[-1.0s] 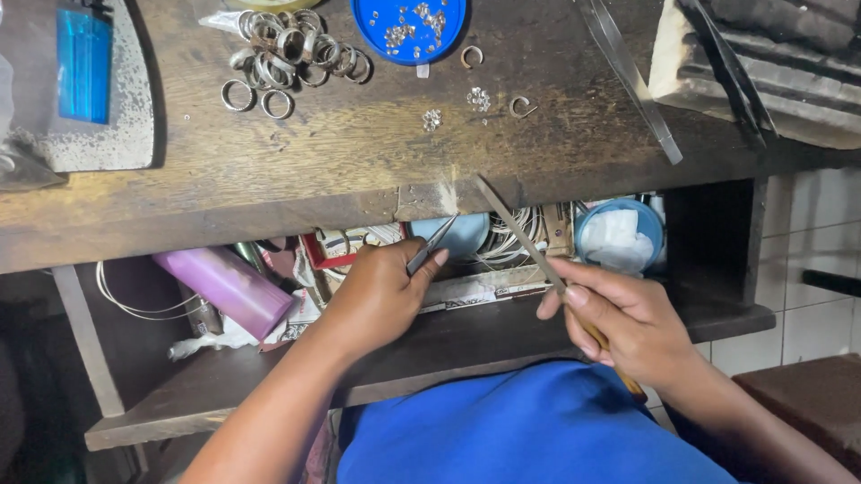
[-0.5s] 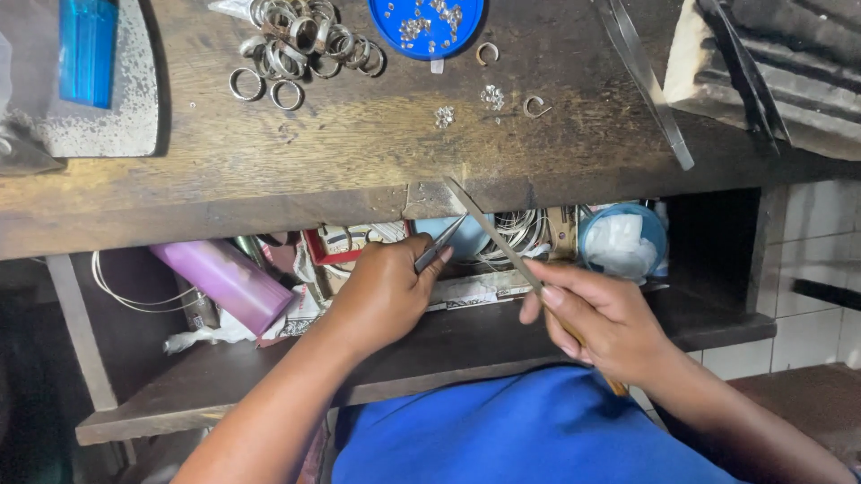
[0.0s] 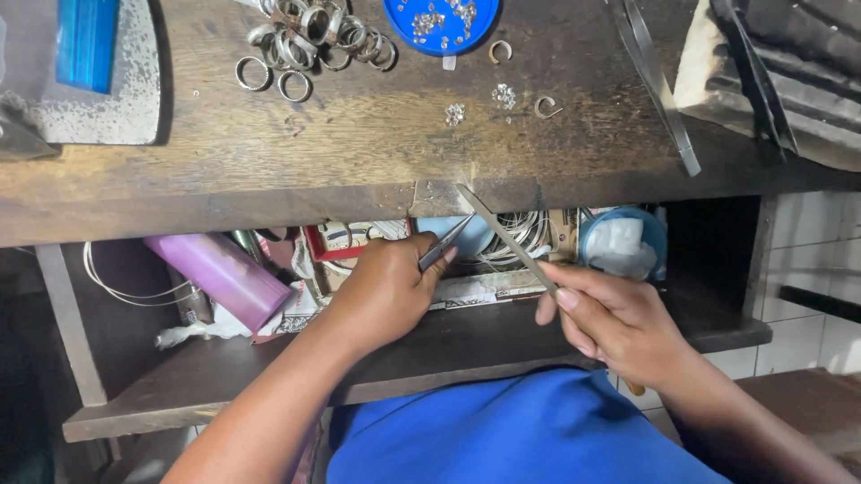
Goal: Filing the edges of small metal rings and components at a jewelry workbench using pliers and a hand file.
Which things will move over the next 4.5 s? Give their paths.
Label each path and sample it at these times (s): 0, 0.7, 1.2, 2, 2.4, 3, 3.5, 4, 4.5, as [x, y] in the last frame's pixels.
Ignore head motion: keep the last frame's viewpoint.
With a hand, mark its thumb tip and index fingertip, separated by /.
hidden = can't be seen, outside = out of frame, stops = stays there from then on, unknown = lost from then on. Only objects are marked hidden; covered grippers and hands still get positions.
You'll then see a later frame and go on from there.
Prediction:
hand file with wooden handle: [546, 282] [512, 247] [513, 240] [494, 223] [496, 217] [498, 216] [499, 208] [559, 274] [527, 265]
needle-nose metal pliers: [435, 251] [434, 252] [435, 253] [450, 291] [450, 292] [450, 294] [447, 282] [428, 250] [429, 253]
left hand: [445, 247]/[431, 281] [446, 247]/[430, 282] [447, 249]/[430, 282] [474, 302]/[450, 307] [477, 304]/[454, 304] [477, 305]/[453, 304] [472, 292]/[448, 301] [440, 255]/[418, 292] [443, 248]/[422, 287]
right hand: [562, 293]/[534, 266] [527, 258]/[500, 229] [533, 248]/[505, 221] [509, 281]/[515, 220] [509, 284]/[519, 217] [508, 286]/[520, 215] [508, 273]/[516, 206] [575, 280]/[549, 250] [543, 271]/[512, 245]

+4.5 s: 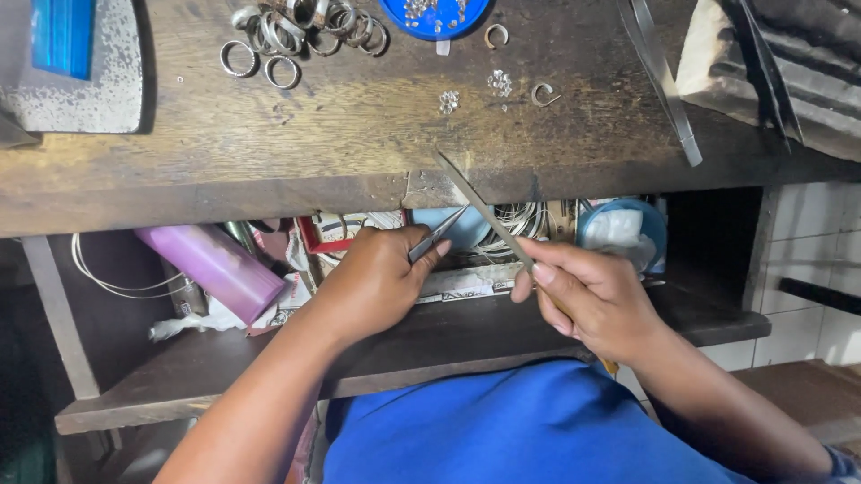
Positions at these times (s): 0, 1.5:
right hand: [541, 264]/[510, 238] [561, 278]/[534, 243]

